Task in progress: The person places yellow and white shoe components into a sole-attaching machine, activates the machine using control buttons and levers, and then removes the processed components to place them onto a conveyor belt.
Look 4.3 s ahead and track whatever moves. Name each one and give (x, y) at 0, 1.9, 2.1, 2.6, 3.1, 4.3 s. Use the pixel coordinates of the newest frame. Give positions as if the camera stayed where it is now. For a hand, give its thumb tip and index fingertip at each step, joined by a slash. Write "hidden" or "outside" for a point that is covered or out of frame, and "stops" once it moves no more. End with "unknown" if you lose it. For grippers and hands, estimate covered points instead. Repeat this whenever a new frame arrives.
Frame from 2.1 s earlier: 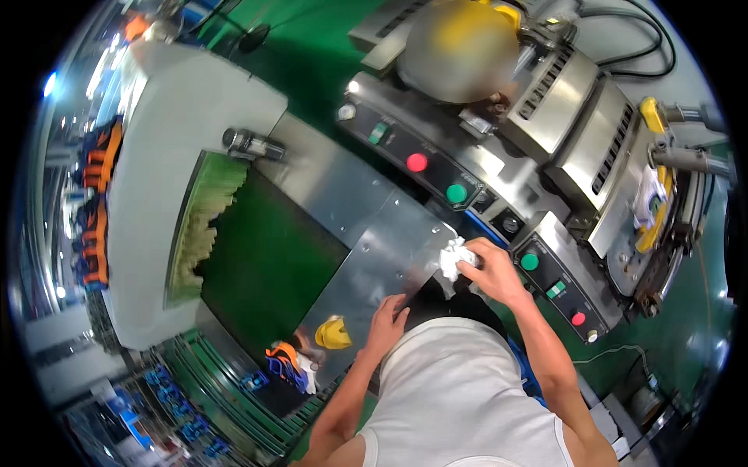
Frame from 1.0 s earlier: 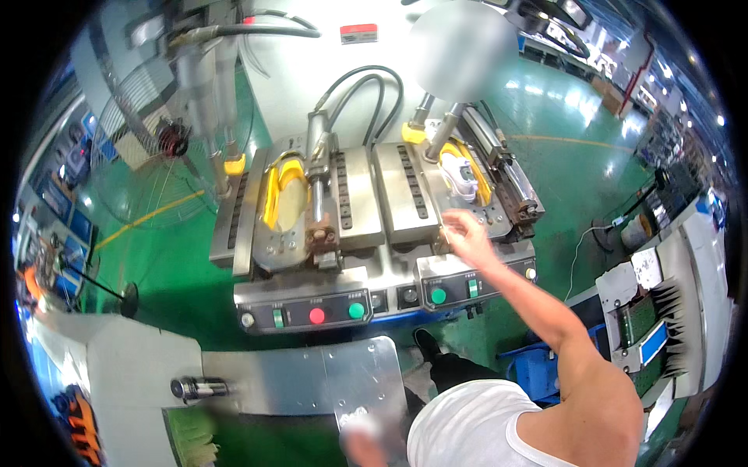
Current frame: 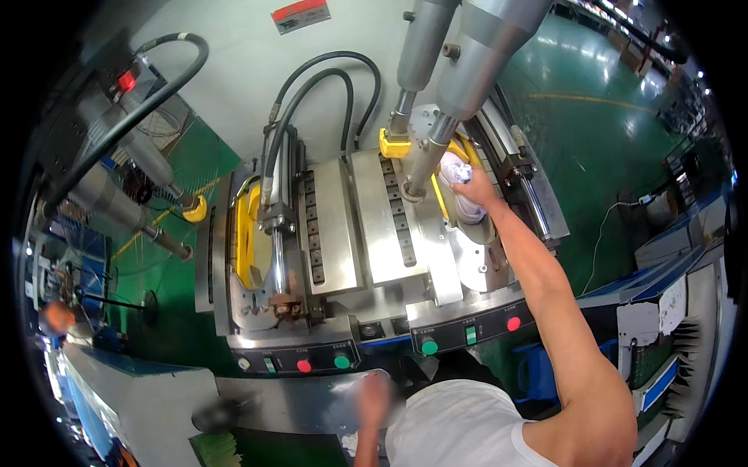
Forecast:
grey metal press cylinder with rod: (467, 82) (481, 97) (463, 104) (550, 101) stops
right hand: (456, 186)/(468, 175) (442, 71)/(450, 55) (441, 55)/(441, 38) (429, 374)/(422, 347) (425, 382)/(422, 356) unknown

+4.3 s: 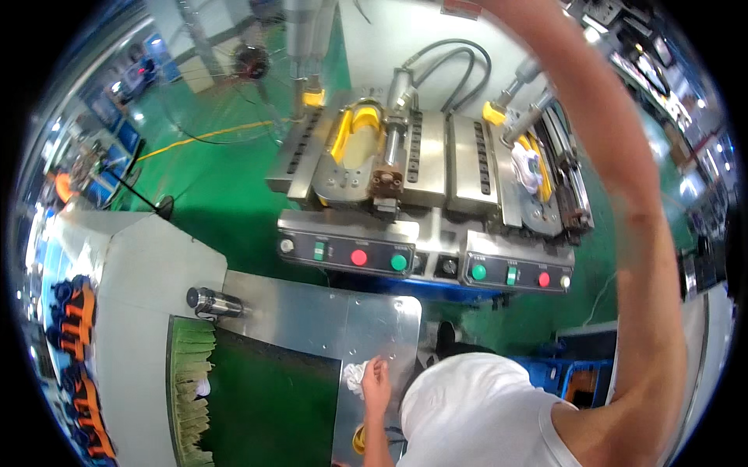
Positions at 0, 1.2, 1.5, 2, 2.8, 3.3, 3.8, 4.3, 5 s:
left hand: (386, 365)/(380, 358) (397, 364)/(394, 357) (399, 369)/(396, 358) (396, 370)/(398, 355) (401, 364)/(404, 351) (403, 364)/(405, 352) (409, 356)/(409, 347) (468, 207)/(466, 208) outside
right hand: outside (462, 306)/(467, 280) (492, 323)/(497, 300) (510, 336)/(514, 319) (557, 297)/(568, 274) (559, 293)/(568, 272) (535, 310)/(538, 307) (597, 226)/(595, 229) (586, 116)/(587, 106)

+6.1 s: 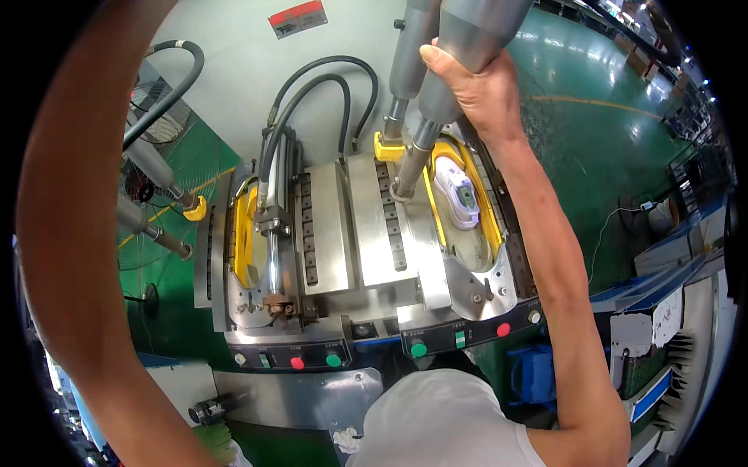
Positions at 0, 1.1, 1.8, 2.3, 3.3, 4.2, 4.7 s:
white sneaker: (238, 455) (238, 455) (238, 455) (238, 455) (238, 455) (238, 452) (267, 448)
grey metal press cylinder with rod: (456, 72) (516, 75) stops
left hand: outside (381, 422)/(375, 412) (385, 406)/(381, 396) (390, 405)/(386, 395) (408, 407)/(403, 400) (251, 457)/(242, 457) (271, 454)/(267, 456)
right hand: (423, 50)/(436, 44) (420, 384)/(416, 355) (480, 381)/(488, 361) (501, 412)/(507, 408) (493, 380)/(497, 387) (535, 387)/(541, 389) (425, 422)/(444, 421)

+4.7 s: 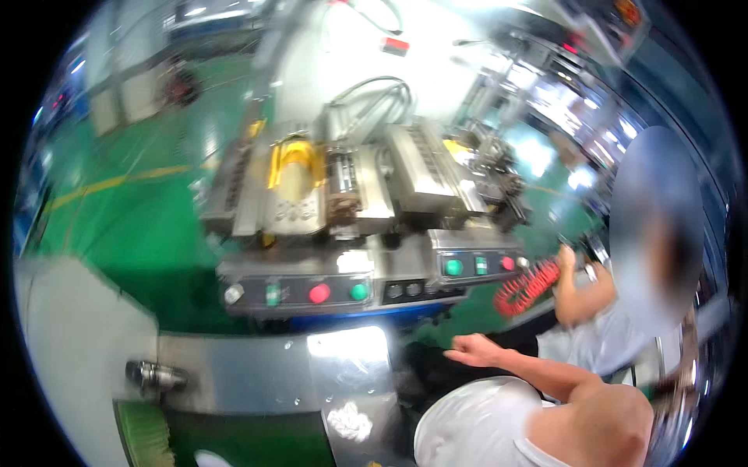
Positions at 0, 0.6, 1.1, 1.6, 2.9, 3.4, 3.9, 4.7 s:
white sneaker: (212, 460) (314, 440) (404, 279) (386, 252) (294, 177) (292, 176) (309, 147) (309, 147)
left hand: outside (328, 448)/(292, 435) (371, 260)/(343, 234) (340, 245)/(324, 242) (327, 372)/(320, 373) (356, 404)/(344, 406) (324, 403)/(316, 399) (351, 414)/(358, 416)
right hand: (449, 355)/(463, 353) (367, 367)/(358, 405) (453, 297)/(406, 294) (422, 255)/(389, 254) (283, 181)/(304, 174) (286, 147)/(297, 144) (372, 291)/(360, 264) (367, 328)/(354, 299)

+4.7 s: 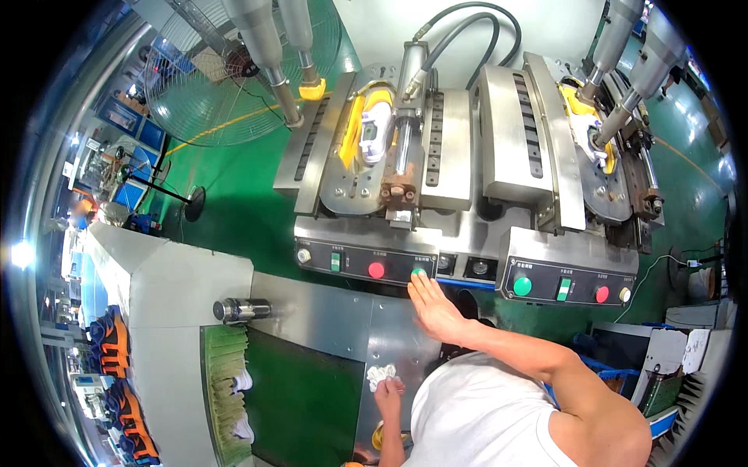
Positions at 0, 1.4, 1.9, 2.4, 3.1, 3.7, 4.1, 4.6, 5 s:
white sneaker: (587, 134) (587, 134) (587, 134) (587, 134) (589, 155) (481, 360) (462, 377) (464, 373) (464, 369)
left hand: (389, 378)/(396, 382) (405, 367)/(410, 370) (410, 359)/(409, 360) (425, 352)/(425, 350) (417, 364)/(413, 357) (465, 348)/(432, 312) (459, 371)/(426, 338) stops
right hand: (418, 317)/(413, 285) (448, 356)/(437, 335) (464, 336)/(464, 332) (580, 229)/(581, 218) (582, 162)/(597, 152) (491, 377)/(511, 344) (477, 395)/(489, 358) (482, 394)/(487, 357) (482, 391)/(486, 354)

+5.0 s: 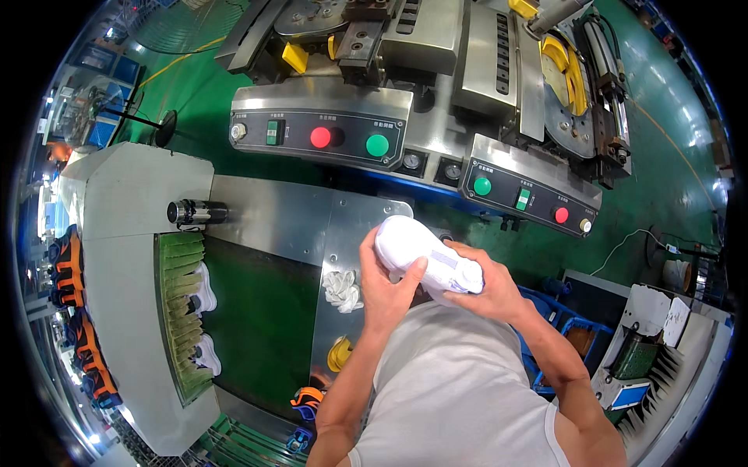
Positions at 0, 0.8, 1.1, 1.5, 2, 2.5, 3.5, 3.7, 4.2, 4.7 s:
white sneaker: (427, 255) (411, 259) (316, 236) (293, 229) stops
left hand: (425, 260)/(385, 227) (379, 256)/(376, 246) (342, 322)/(330, 317) (302, 327)/(295, 323) (318, 314)/(307, 308) (350, 242)/(335, 233) (385, 237)/(375, 234) (377, 253)/(370, 246) (373, 248)/(367, 243) (283, 312)/(272, 314)
right hand: (448, 297)/(454, 250) (440, 278)/(436, 242) (336, 245)/(337, 219) (315, 248)/(315, 220) (365, 275)/(367, 246) (428, 215)/(424, 224) (440, 183)/(440, 183) (435, 182)/(440, 177) (431, 186)/(430, 184) (422, 222)/(428, 225)

